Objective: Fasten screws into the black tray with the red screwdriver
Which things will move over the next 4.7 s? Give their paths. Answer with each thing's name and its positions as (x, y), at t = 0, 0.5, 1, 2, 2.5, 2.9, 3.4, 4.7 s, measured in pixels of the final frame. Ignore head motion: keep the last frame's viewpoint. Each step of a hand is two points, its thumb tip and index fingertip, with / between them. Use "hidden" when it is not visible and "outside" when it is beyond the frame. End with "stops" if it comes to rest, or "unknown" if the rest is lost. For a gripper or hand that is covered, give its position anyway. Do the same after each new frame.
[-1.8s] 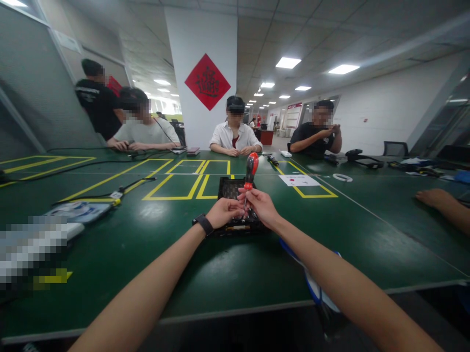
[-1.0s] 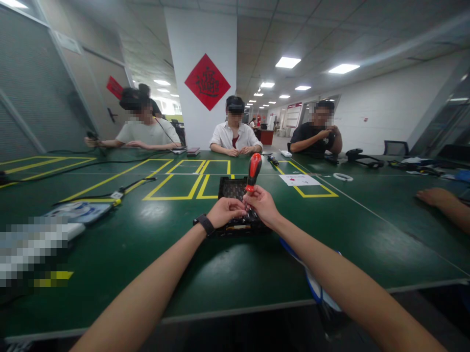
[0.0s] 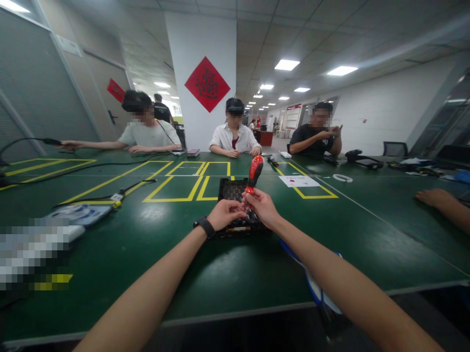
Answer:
red and black screwdriver: (252, 182) (247, 182) (251, 182) (250, 181) (248, 179) (254, 182) (258, 191) (271, 193)
left hand: (247, 216)/(245, 215) (246, 213)/(247, 214) (247, 217)/(246, 214) (248, 218)/(245, 213) (246, 214)/(249, 214) (243, 209)/(246, 213) (231, 202)/(240, 199) (239, 211)/(241, 209)
right hand: (248, 197)/(244, 195) (245, 199)/(244, 197) (245, 201)/(248, 197) (245, 201)/(248, 195) (248, 198)/(244, 194) (251, 194)/(249, 186) (251, 196)/(250, 196) (261, 193)/(261, 195)

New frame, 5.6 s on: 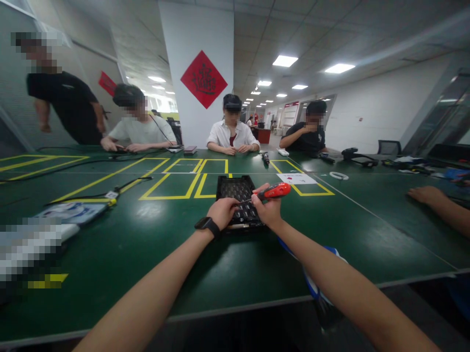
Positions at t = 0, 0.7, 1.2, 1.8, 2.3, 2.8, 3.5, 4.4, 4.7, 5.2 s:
red and black screwdriver: (267, 195) (240, 194) (247, 190) (265, 180) (258, 184) (258, 183) (258, 182) (262, 180) (263, 179) (260, 181)
left hand: (237, 208)/(241, 205) (235, 212)/(236, 211) (238, 211)/(238, 211) (246, 212)/(245, 204) (246, 205)/(246, 218) (249, 209)/(248, 221) (250, 210)/(247, 222) (252, 211)/(252, 210) (252, 213)/(252, 214) (253, 214)/(249, 214)
right hand: (255, 196)/(254, 195) (239, 203)/(235, 198) (243, 201)/(237, 191) (258, 188)/(256, 186) (255, 189)/(251, 190) (255, 189)/(251, 191) (256, 188)/(252, 190) (258, 186)/(252, 183) stops

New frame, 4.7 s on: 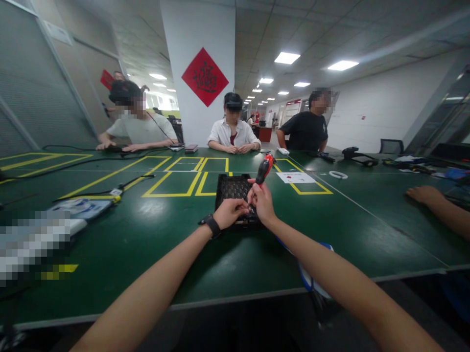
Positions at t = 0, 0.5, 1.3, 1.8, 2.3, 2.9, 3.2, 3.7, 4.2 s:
red and black screwdriver: (260, 179) (257, 181) (254, 180) (247, 179) (250, 179) (246, 178) (248, 180) stops
right hand: (257, 185)/(251, 182) (256, 188)/(250, 185) (251, 189)/(251, 184) (248, 192)/(243, 191) (246, 194)/(252, 195) (248, 193)/(246, 193) (245, 194)/(247, 193) (250, 191)/(244, 190) (247, 193)/(250, 196)

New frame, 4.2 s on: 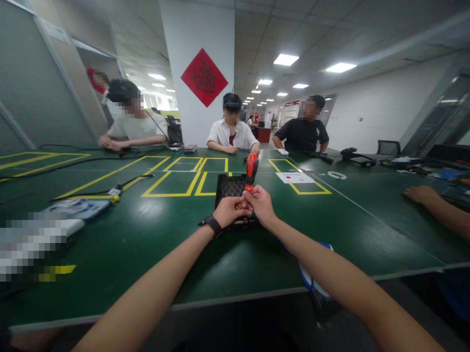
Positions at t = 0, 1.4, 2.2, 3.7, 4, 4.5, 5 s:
left hand: (251, 213)/(247, 211) (249, 210)/(250, 210) (249, 208)/(247, 207) (248, 209)/(250, 212) (250, 210)/(252, 212) (249, 209)/(249, 209) (246, 204)/(249, 205)
right hand: (248, 192)/(251, 195) (249, 193)/(245, 191) (246, 198)/(247, 191) (249, 192)/(244, 190) (249, 195)/(245, 190) (248, 196)/(245, 189) (250, 192)/(244, 186)

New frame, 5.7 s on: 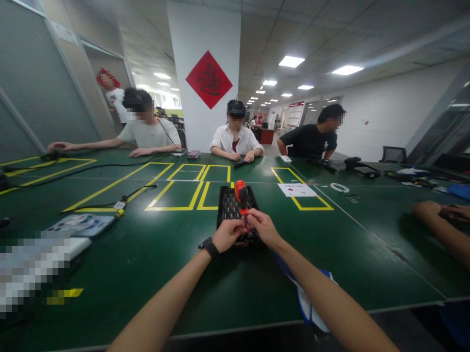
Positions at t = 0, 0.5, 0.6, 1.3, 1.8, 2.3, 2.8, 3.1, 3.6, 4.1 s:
red and black screwdriver: (243, 204) (249, 203) (249, 203) (253, 200) (253, 201) (251, 200) (255, 201) (249, 202) (258, 203) (258, 201)

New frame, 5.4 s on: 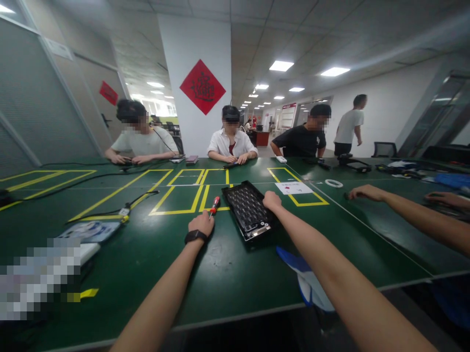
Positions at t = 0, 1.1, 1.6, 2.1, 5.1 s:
black tray: (247, 209) hidden (327, 218) stops

